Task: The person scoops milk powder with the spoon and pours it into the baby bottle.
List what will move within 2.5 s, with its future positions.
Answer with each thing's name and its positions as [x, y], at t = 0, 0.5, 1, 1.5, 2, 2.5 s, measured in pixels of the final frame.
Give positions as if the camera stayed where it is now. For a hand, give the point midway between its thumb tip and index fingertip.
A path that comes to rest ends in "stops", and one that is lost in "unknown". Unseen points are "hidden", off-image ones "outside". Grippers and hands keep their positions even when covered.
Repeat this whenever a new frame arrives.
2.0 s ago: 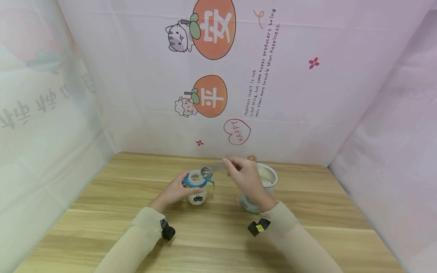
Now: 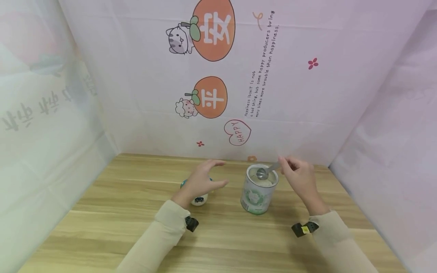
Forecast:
metal measuring spoon: [269, 170] [267, 174] [265, 178] [266, 180] stops
left hand: [231, 172] [256, 176] [266, 179] stops
right hand: [284, 163] [281, 167] [276, 170] [275, 173] [276, 173] [278, 169]

